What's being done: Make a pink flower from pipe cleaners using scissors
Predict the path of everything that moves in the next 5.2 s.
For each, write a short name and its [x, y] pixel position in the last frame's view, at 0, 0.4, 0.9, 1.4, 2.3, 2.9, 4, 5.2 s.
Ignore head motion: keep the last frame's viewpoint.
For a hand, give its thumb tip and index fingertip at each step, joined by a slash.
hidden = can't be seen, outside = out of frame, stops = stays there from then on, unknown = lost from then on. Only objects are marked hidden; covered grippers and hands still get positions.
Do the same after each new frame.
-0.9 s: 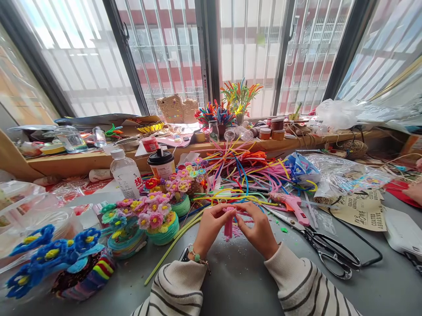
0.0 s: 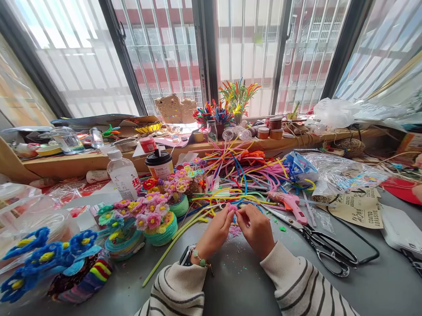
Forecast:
pink pipe cleaner bundle: [231, 209] [234, 209] [232, 214] [233, 216] [234, 219] [235, 225] [229, 222] [220, 209]
left hand: [235, 212]/[240, 217] [234, 215]/[238, 217] [228, 214]/[232, 215] [228, 217]/[236, 211] [236, 218]/[240, 221] [242, 226]/[244, 230] [230, 219]/[223, 232] [229, 208]/[224, 214]
right hand: [238, 214]/[238, 218] [238, 215]/[233, 209] [236, 213]/[231, 210] [236, 213]/[231, 214] [244, 221]/[239, 222] [242, 229]/[246, 237] [233, 221]/[231, 221] [230, 219]/[232, 226]

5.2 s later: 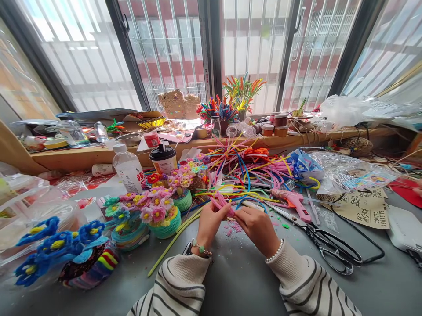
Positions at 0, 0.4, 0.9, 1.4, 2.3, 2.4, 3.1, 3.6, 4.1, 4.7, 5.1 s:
pink pipe cleaner bundle: [223, 205] [229, 198] [225, 204] [220, 202] [239, 212] [239, 211] [242, 216] [237, 207] [221, 198] [225, 205] [216, 206]
black-handled scissors: [317, 236] [317, 236] [317, 236] [317, 236] [317, 236] [317, 236] [317, 236] [317, 236] [316, 236] [304, 224] [253, 200]
left hand: [232, 203]/[227, 209] [238, 209]/[238, 203] [238, 209]/[236, 218] [235, 204]/[228, 214] [247, 214]/[242, 229] [245, 213]/[241, 229] [247, 218]/[249, 236] [241, 209]/[236, 226] [228, 196]/[231, 206] [221, 194]/[231, 194] [227, 198]/[228, 201]
right hand: [233, 214]/[235, 221] [231, 215]/[228, 225] [232, 221]/[230, 230] [231, 215]/[229, 226] [240, 202]/[232, 211] [245, 199]/[237, 210] [240, 197]/[239, 215] [258, 199]/[253, 199] [327, 253]/[316, 238] [311, 225]/[312, 241] [255, 212]/[251, 211]

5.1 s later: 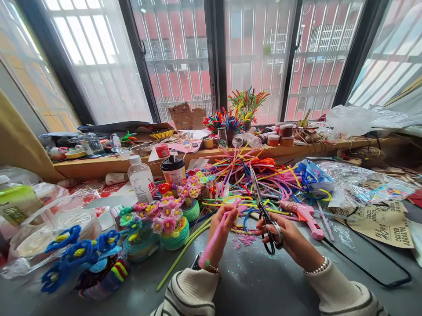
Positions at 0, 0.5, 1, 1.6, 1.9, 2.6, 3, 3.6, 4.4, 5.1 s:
pink pipe cleaner bundle: [226, 217] [243, 223] [243, 221] [243, 223] [241, 219] [246, 228] [247, 231] [244, 224] [243, 222] [241, 223]
black-handled scissors: [263, 212] [268, 210] [268, 209] [272, 209] [270, 209] [270, 209] [268, 210] [267, 209] stops
left hand: [236, 209]/[237, 212] [247, 218]/[245, 223] [249, 219]/[249, 223] [246, 218]/[248, 222] [244, 215]/[246, 219] [252, 223]/[251, 230] [252, 226]/[249, 233] [248, 220]/[250, 220] [250, 219]/[251, 222] [248, 220]/[250, 224]
right hand: [265, 225]/[260, 224] [263, 221]/[262, 224] [261, 217]/[265, 221] [263, 218]/[266, 218] [260, 220]/[265, 220] [261, 224]/[263, 217] [260, 226]/[263, 221] [260, 223]/[265, 222] [260, 224]/[263, 223] [258, 226]/[259, 223]

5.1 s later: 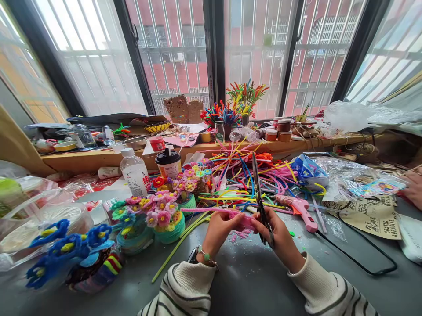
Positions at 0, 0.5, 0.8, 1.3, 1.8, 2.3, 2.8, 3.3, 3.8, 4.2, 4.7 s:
pink pipe cleaner bundle: [237, 217] [213, 202] [211, 198] [211, 198] [212, 197] [214, 198] stops
black-handled scissors: [260, 205] [254, 217] [249, 227] [249, 232] stops
left hand: [244, 214]/[246, 218] [217, 200]/[217, 197] [215, 198]/[213, 196] [216, 195]/[215, 194] [218, 194]/[217, 195] [222, 195]/[221, 196] [221, 196]/[220, 197] [217, 195]/[217, 194] [223, 196]/[221, 196] stops
right hand: [254, 220]/[255, 217] [273, 233]/[247, 226] [277, 257]/[245, 236] [273, 261]/[243, 242] [275, 263]/[245, 246] [270, 263]/[246, 251] [254, 249]/[251, 251] [251, 253]/[248, 252] [255, 254]/[250, 250] [260, 251]/[247, 249] [266, 258]/[244, 246]

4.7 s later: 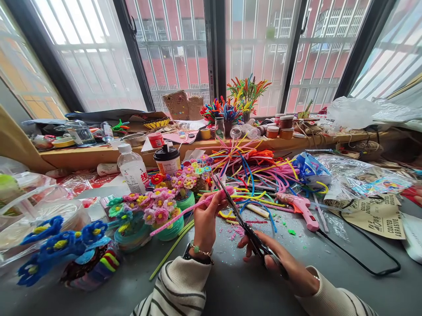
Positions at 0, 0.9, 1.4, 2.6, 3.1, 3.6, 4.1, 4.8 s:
pink pipe cleaner bundle: [214, 197] [215, 202] [214, 202] [218, 203] [218, 205] [217, 205] stops
left hand: [221, 195]/[221, 194] [229, 199]/[229, 200] [229, 198]/[227, 200] [232, 200]/[229, 202] [233, 201]/[231, 203] [233, 201]/[230, 202] [230, 198]/[229, 200] [230, 197]/[226, 200]
right hand: [265, 258]/[243, 245] [257, 260]/[255, 262] [253, 265]/[257, 262] [257, 255]/[254, 254] [264, 256]/[257, 253] [254, 254]/[256, 253] [250, 256]/[255, 250] [278, 255]/[250, 252]

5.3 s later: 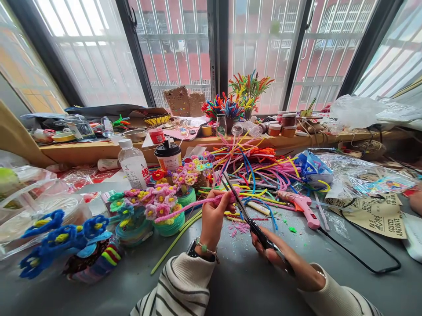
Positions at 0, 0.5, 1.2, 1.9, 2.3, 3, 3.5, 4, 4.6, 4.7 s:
right hand: [267, 251]/[254, 247] [275, 253]/[254, 247] [257, 250]/[255, 251] [256, 251]/[255, 252] [259, 250]/[254, 251] [265, 251]/[253, 246] [271, 254]/[256, 249] [261, 254]/[254, 247] [264, 249]/[254, 251] [264, 249]/[255, 251]

